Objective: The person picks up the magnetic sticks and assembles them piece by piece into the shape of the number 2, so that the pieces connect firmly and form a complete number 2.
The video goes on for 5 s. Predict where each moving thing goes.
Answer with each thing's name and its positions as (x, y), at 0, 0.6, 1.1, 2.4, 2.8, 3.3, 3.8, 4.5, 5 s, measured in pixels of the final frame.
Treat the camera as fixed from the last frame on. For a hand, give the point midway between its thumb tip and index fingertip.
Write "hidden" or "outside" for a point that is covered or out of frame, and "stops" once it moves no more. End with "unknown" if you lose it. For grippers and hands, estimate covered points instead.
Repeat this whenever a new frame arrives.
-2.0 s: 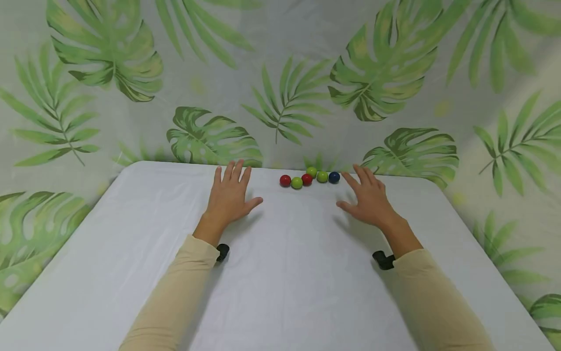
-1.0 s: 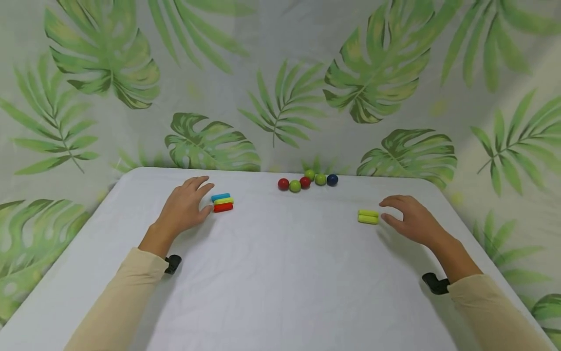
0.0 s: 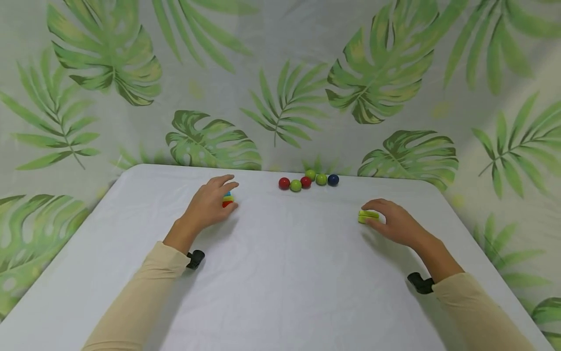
red magnetic stick: (225, 204) (225, 204) (223, 206) (261, 213) (291, 216) (293, 214) (297, 212) stops
left hand: (242, 194) (230, 201) (224, 204) (267, 213) (295, 215) (297, 214) (301, 211) stops
right hand: (367, 214) (357, 218) (350, 222) (344, 228) (349, 228) (348, 228) (352, 220) (354, 194) (346, 176)

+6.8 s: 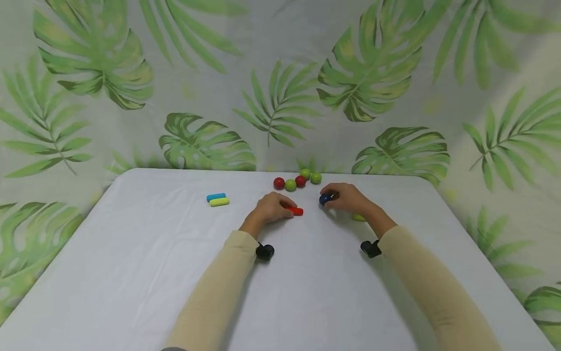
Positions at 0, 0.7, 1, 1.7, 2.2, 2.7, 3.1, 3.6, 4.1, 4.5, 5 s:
dark blue magnetic ball: (325, 200) (319, 209) stops
left hand: (299, 210) (299, 211) (298, 210) (296, 206) (299, 207) (302, 207) (304, 207) (307, 208) (306, 208) (291, 192) (292, 186)
right hand: (326, 199) (320, 209) stops

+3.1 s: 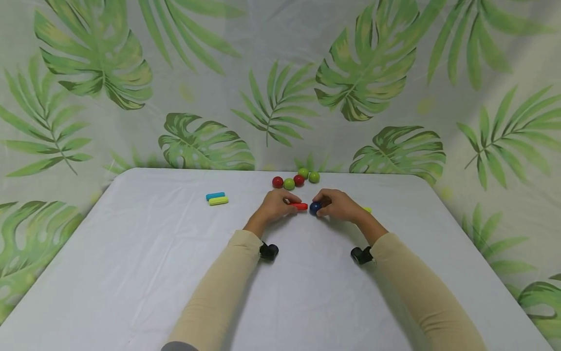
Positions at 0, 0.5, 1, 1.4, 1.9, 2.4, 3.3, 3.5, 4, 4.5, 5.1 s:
green magnetic ball: (288, 183) (288, 183) (288, 183) (288, 183) (288, 183) (289, 183) (291, 181) (287, 177) (256, 201) (250, 210) (252, 216)
left hand: (303, 206) (305, 206) (305, 207) (290, 191) (290, 185) (295, 182) (296, 180) (292, 177) (264, 201) (259, 211) (258, 216)

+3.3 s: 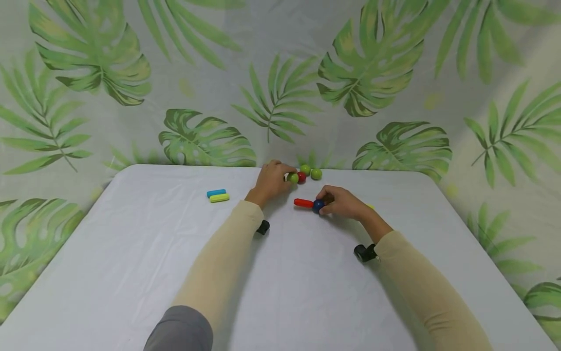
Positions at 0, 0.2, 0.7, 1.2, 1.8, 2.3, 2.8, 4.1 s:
green magnetic ball: (293, 178) (288, 174) (257, 199) (251, 208) (252, 214) (260, 206) (264, 205) (282, 203)
left hand: (298, 177) (294, 175) (265, 199) (260, 209) (259, 214) (266, 206) (269, 204) (286, 202)

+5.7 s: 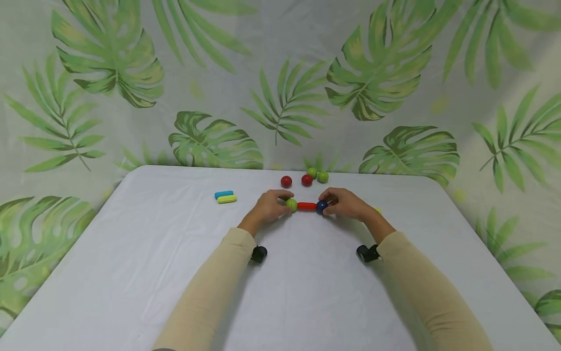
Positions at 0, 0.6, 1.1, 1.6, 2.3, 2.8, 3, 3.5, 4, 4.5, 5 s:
yellow-green magnetic stick: hidden hidden (370, 210) (370, 210) (370, 210) (371, 209) (382, 208) (370, 219) (348, 225) (332, 217) (327, 214)
right hand: (324, 205) (335, 204) (383, 205) (377, 205) (372, 206) (375, 206) (383, 208) (374, 219) (349, 218) (335, 212) (330, 209)

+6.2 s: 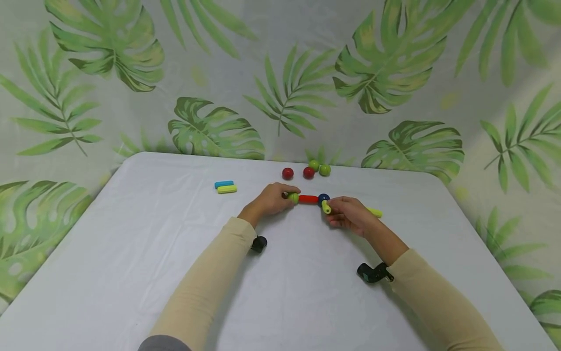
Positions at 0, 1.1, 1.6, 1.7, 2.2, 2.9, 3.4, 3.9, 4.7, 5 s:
yellow-green magnetic stick: (326, 207) (319, 216) stops
red magnetic ball: (309, 173) (309, 173) (309, 173) (309, 173) (309, 174) (317, 173) (359, 203) (358, 223) (354, 224) (350, 224)
left hand: (301, 198) (298, 198) (298, 199) (298, 199) (298, 199) (298, 198) (298, 198) (303, 197) (325, 203) (327, 203)
right hand: (331, 203) (340, 180) (326, 174) (325, 173) (312, 173) (319, 175) (359, 203) (359, 221) (355, 223) (351, 224)

